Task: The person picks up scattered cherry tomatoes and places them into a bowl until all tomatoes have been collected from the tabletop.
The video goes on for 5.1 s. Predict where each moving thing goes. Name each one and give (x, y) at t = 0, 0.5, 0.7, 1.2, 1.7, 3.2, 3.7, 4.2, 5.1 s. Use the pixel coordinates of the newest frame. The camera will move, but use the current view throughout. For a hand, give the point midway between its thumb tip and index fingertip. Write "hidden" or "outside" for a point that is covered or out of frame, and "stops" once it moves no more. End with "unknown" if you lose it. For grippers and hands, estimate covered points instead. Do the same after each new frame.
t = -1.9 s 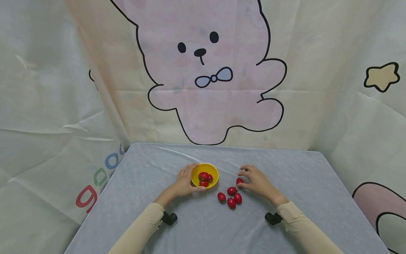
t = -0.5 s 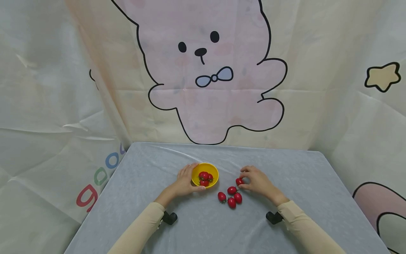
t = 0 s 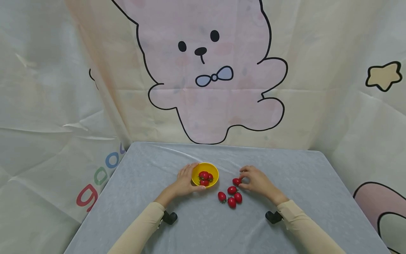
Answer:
red cherry tomato: (237, 182) (236, 181) (235, 181) (235, 177) (230, 171) (209, 165) (208, 169) stops
right hand: (243, 185) (238, 184) (237, 184) (236, 180) (232, 175) (210, 168) (210, 169) (210, 169) (228, 175)

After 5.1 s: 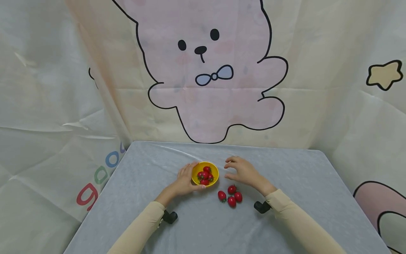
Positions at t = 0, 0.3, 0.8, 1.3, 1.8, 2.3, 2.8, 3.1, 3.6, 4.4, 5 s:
red cherry tomato: (232, 190) (232, 190) (232, 190) (232, 189) (232, 189) (232, 188) (232, 183) (232, 175) (226, 170) (214, 168) (212, 170)
right hand: (228, 174) (232, 180) (234, 190) (234, 193) (233, 192) (233, 191) (234, 185) (233, 178) (227, 173) (215, 170) (212, 172)

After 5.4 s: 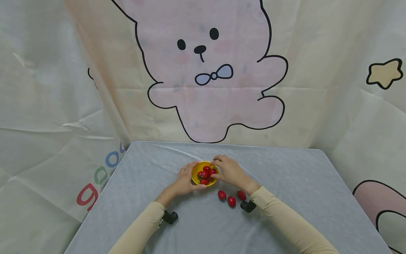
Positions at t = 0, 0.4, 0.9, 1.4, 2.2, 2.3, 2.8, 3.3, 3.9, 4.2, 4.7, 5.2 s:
red cherry tomato: (242, 195) (242, 195) (242, 195) (242, 195) (242, 195) (242, 195) (242, 195) (242, 195) (241, 195) (242, 195) (239, 189) (230, 180)
right hand: (213, 172) (215, 173) (212, 175) (215, 173) (229, 176) (231, 177) (239, 185) (242, 194) (243, 199) (243, 198) (240, 192) (231, 184)

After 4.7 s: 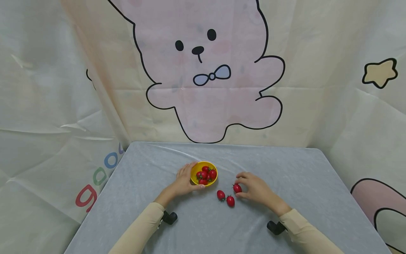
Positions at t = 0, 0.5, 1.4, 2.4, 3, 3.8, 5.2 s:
red cherry tomato: (237, 188) (228, 179) (209, 168) (202, 164) (198, 169) stops
right hand: (239, 192) (230, 183) (210, 171) (203, 167) (205, 164) (214, 169) (232, 203)

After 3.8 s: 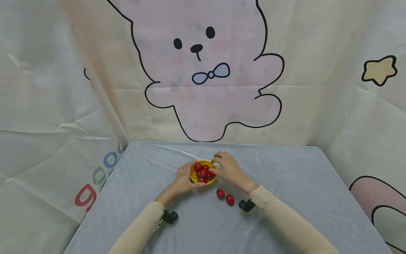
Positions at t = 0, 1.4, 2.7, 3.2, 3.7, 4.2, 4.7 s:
red cherry tomato: (230, 200) (230, 198) (223, 186) (210, 174) (201, 170) (199, 170) (197, 171)
right hand: (213, 168) (232, 201) (224, 190) (209, 178) (200, 173) (197, 172) (197, 172)

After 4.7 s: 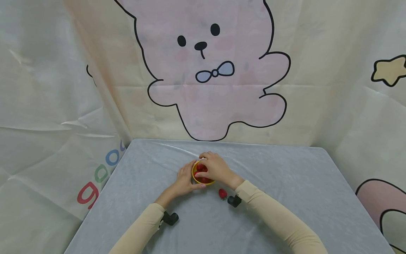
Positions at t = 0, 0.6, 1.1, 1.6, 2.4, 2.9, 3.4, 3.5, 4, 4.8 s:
red cherry tomato: (223, 193) (223, 193) (223, 193) (223, 193) (223, 192) (223, 181) (220, 175) (219, 174) (217, 173) (214, 172)
right hand: (199, 171) (208, 172) (221, 181) (224, 196) (224, 196) (224, 184) (221, 178) (220, 177) (219, 175) (214, 174)

